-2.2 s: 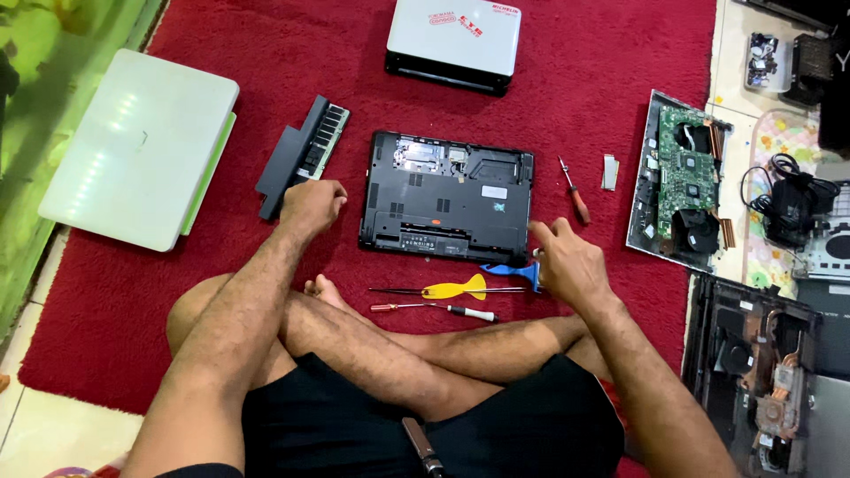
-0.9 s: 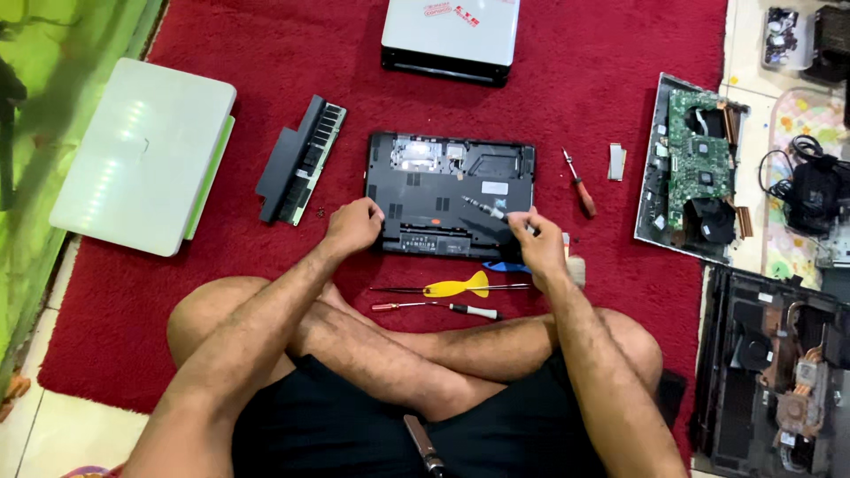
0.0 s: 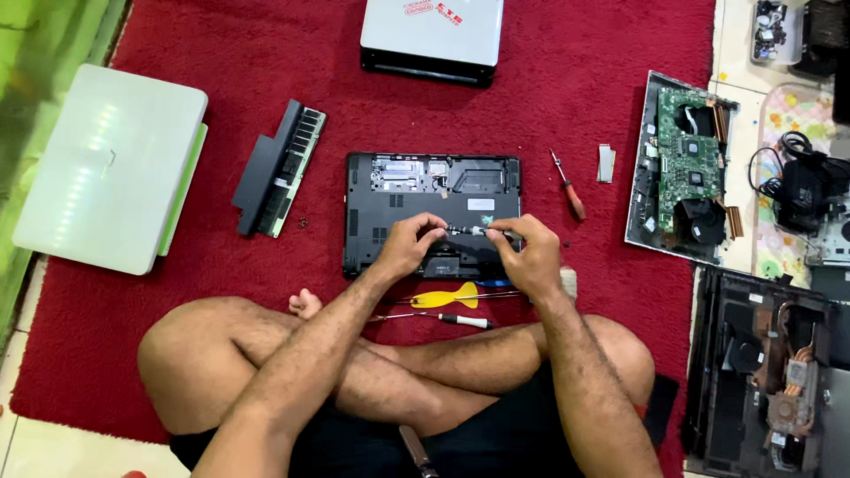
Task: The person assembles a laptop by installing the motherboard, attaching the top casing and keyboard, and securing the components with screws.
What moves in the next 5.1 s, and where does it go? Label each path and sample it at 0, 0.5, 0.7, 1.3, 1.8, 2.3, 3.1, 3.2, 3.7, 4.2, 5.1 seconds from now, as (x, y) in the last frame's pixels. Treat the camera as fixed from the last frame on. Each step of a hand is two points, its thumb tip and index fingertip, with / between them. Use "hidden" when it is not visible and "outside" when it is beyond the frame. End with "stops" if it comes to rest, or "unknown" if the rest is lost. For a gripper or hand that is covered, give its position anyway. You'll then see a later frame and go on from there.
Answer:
black and silver precision screwdriver: (478, 231) (478, 234) (464, 223) (445, 221) (440, 214) (450, 216) (455, 214) (457, 212) (456, 213) (451, 215) (446, 219)
left hand: (444, 231)/(448, 227) (446, 234)/(447, 231) (447, 232)/(449, 226) (445, 235)/(452, 223) (443, 236)/(451, 220) (337, 181)/(343, 174) (299, 217)/(300, 217) (302, 219)/(299, 219) (299, 213)/(292, 217) (295, 209)/(285, 208) (311, 171)/(316, 192)
right hand: (489, 231)/(489, 225) (486, 236)/(486, 229) (475, 222)/(472, 221) (458, 215)/(462, 221) (450, 216)/(451, 208) (460, 225)/(439, 192) (461, 220)/(446, 193) (455, 214)/(455, 202) (461, 218)/(457, 204) (455, 218)/(446, 200) (452, 214)/(453, 207)

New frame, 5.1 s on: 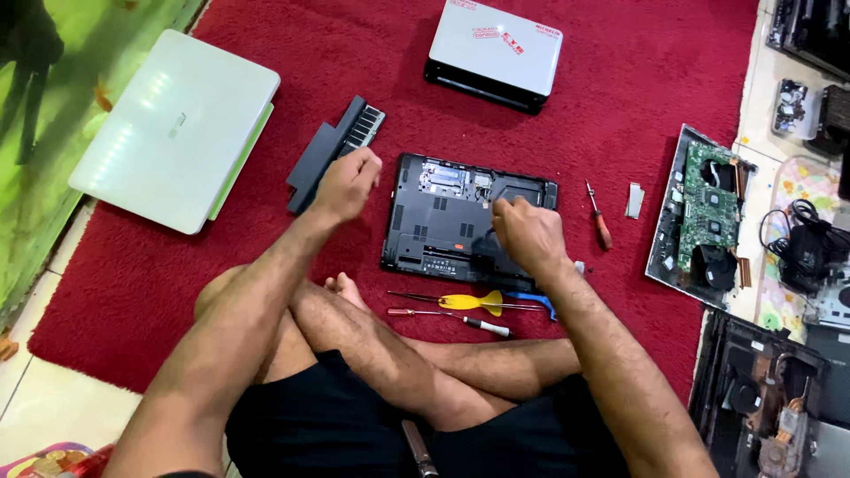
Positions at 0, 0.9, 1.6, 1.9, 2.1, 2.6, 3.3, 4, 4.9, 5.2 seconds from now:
left hand: (381, 160)/(380, 181) (443, 182)/(441, 191) (445, 190)/(445, 194) (444, 192)/(444, 194) (445, 191)/(444, 194) (445, 194)/(445, 199) (443, 195)/(443, 201) (444, 196)/(443, 202) (449, 203)/(448, 202) (449, 204)/(447, 202)

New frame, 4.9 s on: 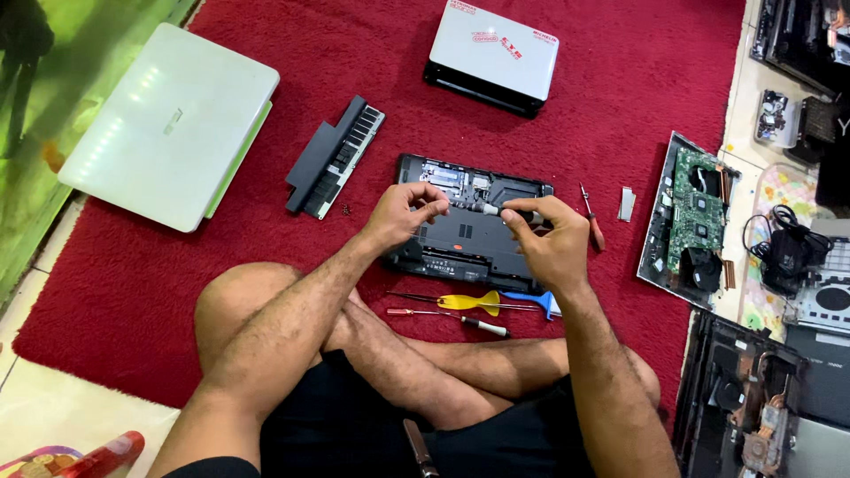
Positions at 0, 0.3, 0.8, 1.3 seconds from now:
black and silver precision screwdriver: (497, 211) (498, 211) (494, 213) (457, 248)
left hand: (450, 203)/(449, 202) (450, 204)/(448, 202) (448, 208)/(446, 204) (433, 212)/(430, 206)
right hand: (504, 211)/(507, 203) (509, 210)/(510, 204) (504, 216)/(505, 206) (466, 250)/(464, 251)

